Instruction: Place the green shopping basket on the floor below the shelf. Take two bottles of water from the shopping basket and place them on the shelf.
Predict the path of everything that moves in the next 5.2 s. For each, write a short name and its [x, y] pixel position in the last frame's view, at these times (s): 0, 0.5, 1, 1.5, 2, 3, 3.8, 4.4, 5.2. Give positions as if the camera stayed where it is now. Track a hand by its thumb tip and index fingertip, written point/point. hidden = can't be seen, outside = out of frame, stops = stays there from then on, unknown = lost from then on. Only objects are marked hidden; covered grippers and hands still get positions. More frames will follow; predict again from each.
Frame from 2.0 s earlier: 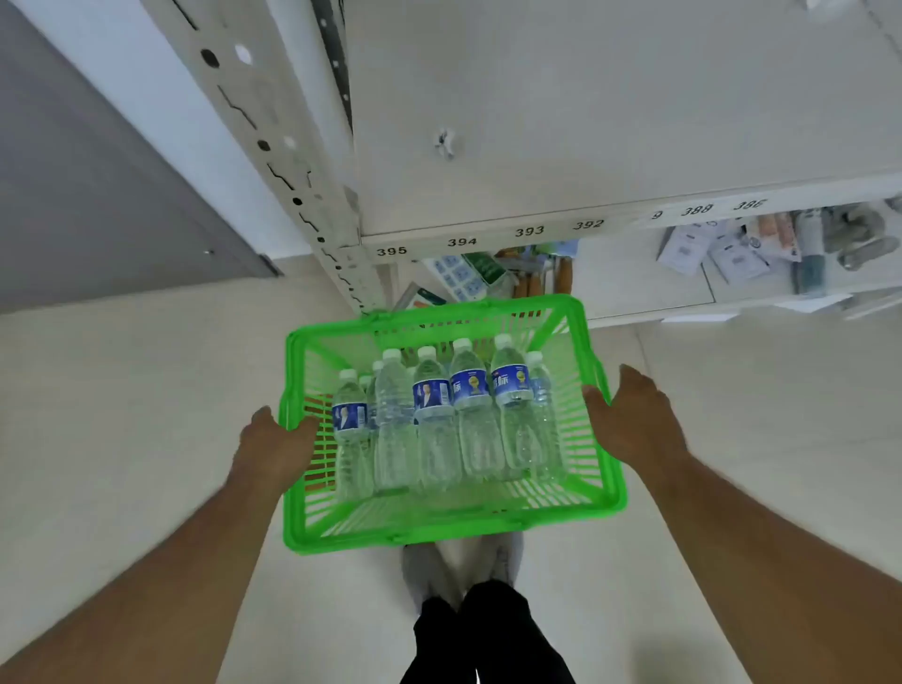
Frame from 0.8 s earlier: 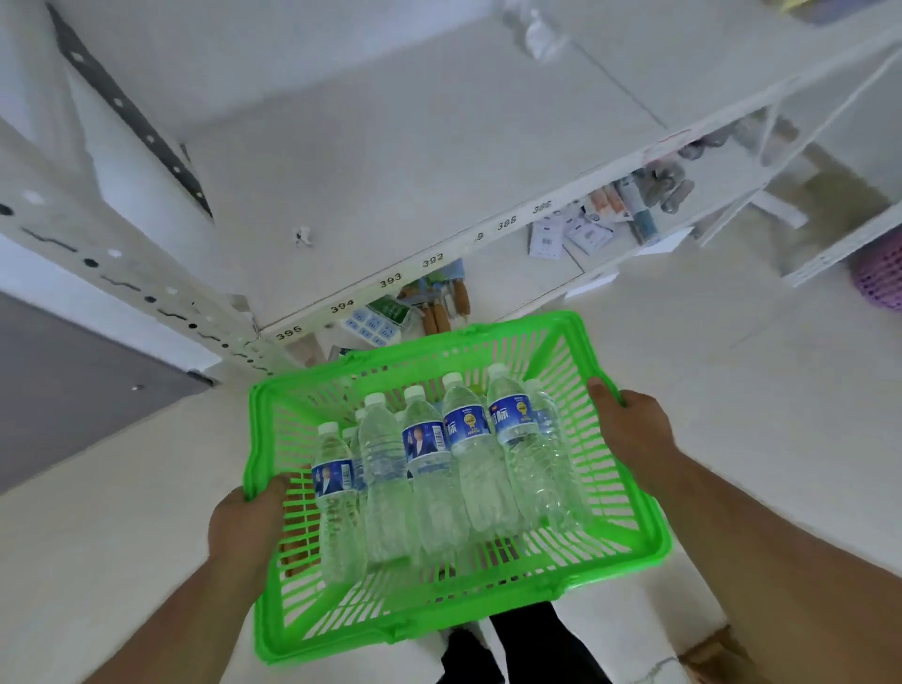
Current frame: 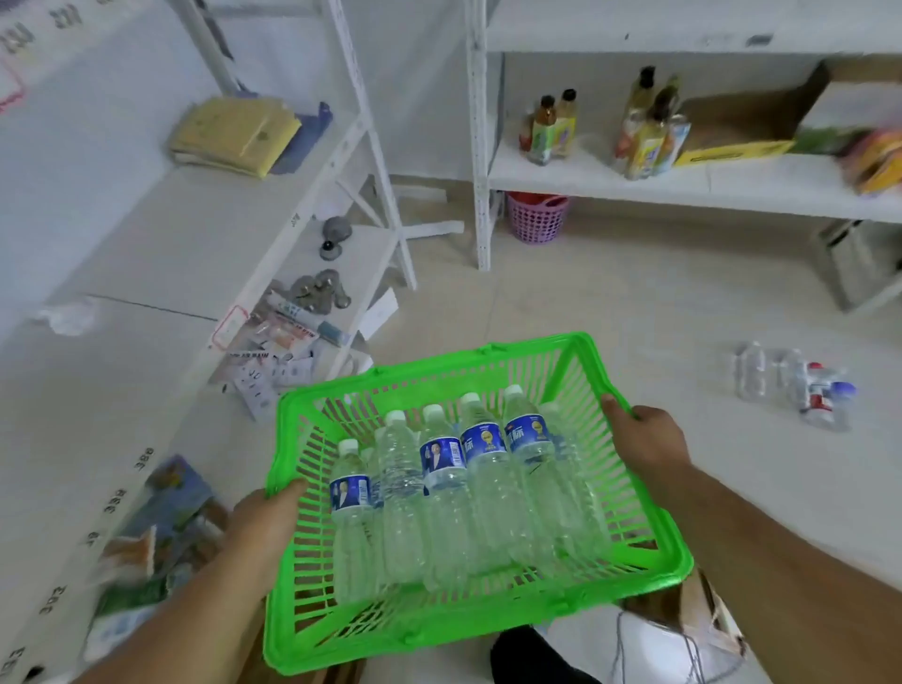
green shopping basket: [468, 501] [550, 332] [559, 231] [564, 226] [547, 259] [541, 248] stops
unlabeled water bottle with white cap: [403, 498] [403, 498] [403, 498] [403, 498] [403, 498] [403, 498] [517, 280] [511, 262] [541, 33]
water bottle with blue label: [448, 494] [448, 494] [448, 494] [448, 494] [448, 494] [448, 494] [533, 283] [533, 260] outside
left hand: [307, 480]/[300, 504] [431, 295]/[423, 313] [475, 209]/[469, 222] [496, 219]/[492, 223] [496, 253]/[493, 258] [522, 269]/[511, 270] [527, 284]/[511, 294] [516, 268]/[508, 270] [548, 53]/[545, 42]
right hand: [607, 395]/[621, 440] [695, 290]/[695, 330] [675, 226]/[669, 256] [642, 231]/[642, 252] [609, 267]/[608, 274] [535, 264]/[544, 270] [530, 269]/[540, 281] [528, 250]/[537, 257] outside

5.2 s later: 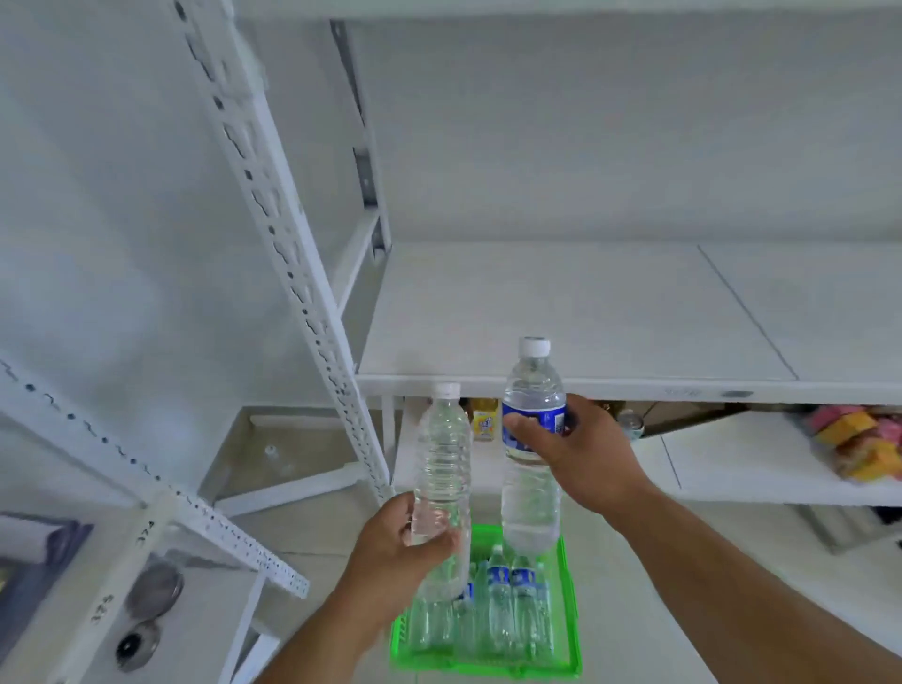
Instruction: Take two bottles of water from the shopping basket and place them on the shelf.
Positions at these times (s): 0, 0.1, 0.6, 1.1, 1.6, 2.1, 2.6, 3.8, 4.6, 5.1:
unlabeled water bottle with white cap: [443, 491] [442, 477] [446, 427] [468, 372] [431, 323] [416, 274] [415, 242] [414, 220] [411, 227] [411, 227]
water bottle with blue label: [533, 446] [537, 429] [559, 370] [582, 315] [518, 267] [482, 241] [463, 221] [452, 220] [445, 223] [445, 223]
left hand: [460, 542]/[452, 508] [456, 545]/[447, 506] [471, 524]/[451, 466] [530, 429]/[509, 385] [463, 340]/[439, 313] [437, 291]/[416, 269] [432, 257]/[417, 239] [424, 233]/[405, 214] [429, 286]/[413, 256] [450, 355]/[433, 310]
right hand: [512, 418]/[526, 416] [517, 406]/[533, 401] [559, 334]/[566, 320] [613, 275]/[618, 270] [510, 220]/[520, 212] [465, 208]/[467, 207] [449, 197]/[449, 201] [435, 210]/[450, 198] [441, 275]/[466, 252] [490, 359]/[502, 309]

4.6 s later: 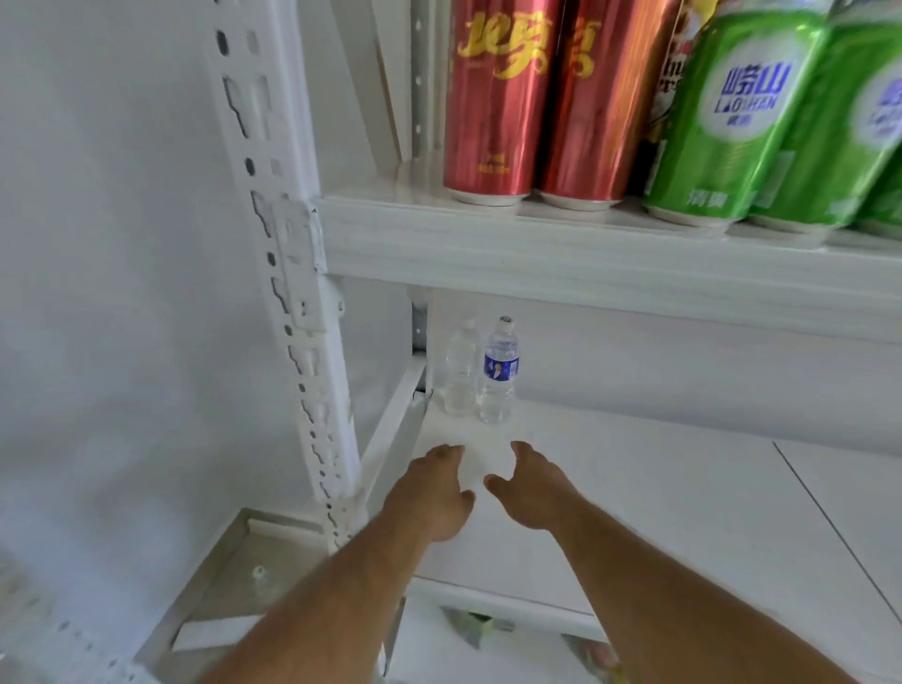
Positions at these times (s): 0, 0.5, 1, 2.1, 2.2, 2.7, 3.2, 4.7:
left hand: [473, 486]/[458, 440] [493, 627]/[478, 545] outside outside outside outside outside outside
right hand: [487, 474]/[517, 441] [545, 643]/[562, 555] outside outside outside outside outside outside

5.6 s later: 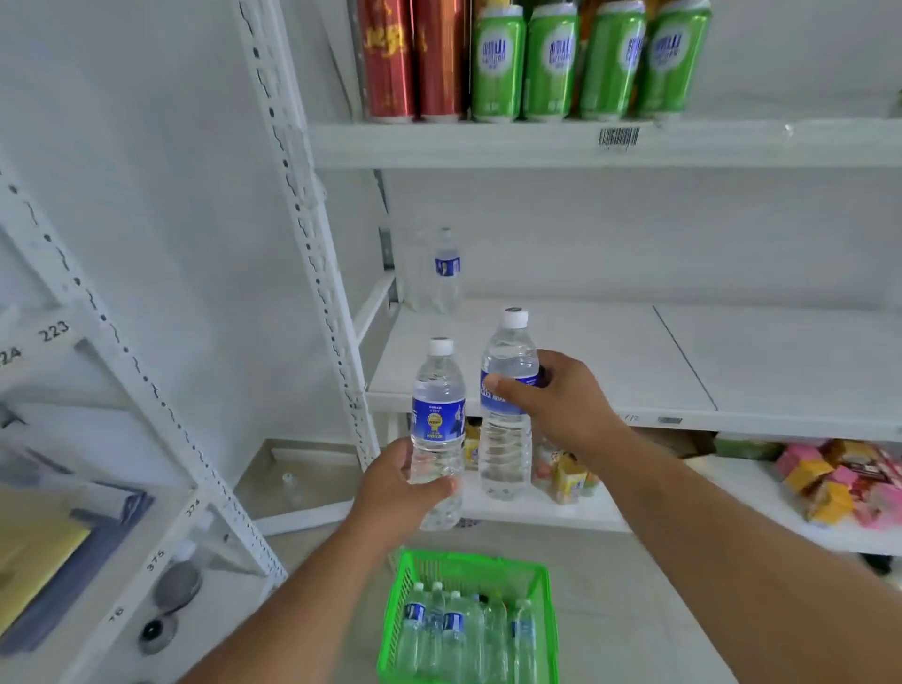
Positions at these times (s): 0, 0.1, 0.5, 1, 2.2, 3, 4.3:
water bottle with blue label: [438, 433] [441, 426] [465, 392] [457, 350] [420, 285] stops
water bottle with blue label: [509, 403] [513, 396] [542, 363] [520, 315] [451, 275] [449, 288] [447, 289]
left hand: [453, 486]/[439, 450] [457, 478]/[442, 443] [487, 441]/[472, 405] [479, 385]/[463, 358] [430, 306]/[419, 292] [430, 304]/[419, 289] [425, 330]/[418, 306]
right hand: [492, 379]/[497, 375] [496, 369]/[501, 364] [529, 333]/[531, 328] [508, 291]/[513, 288] [439, 261]/[445, 256] [433, 279]/[448, 275] [437, 320]/[457, 308]

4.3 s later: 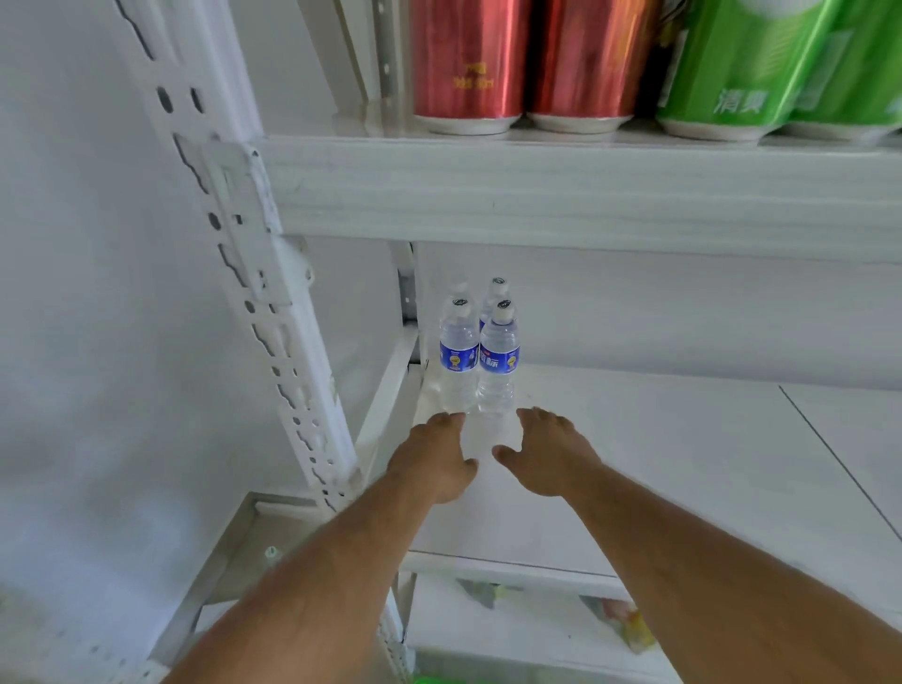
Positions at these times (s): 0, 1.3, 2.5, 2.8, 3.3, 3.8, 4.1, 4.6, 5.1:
left hand: [475, 459]/[460, 409] outside outside outside outside outside outside outside outside
right hand: [495, 444]/[521, 413] outside outside outside outside outside outside outside outside

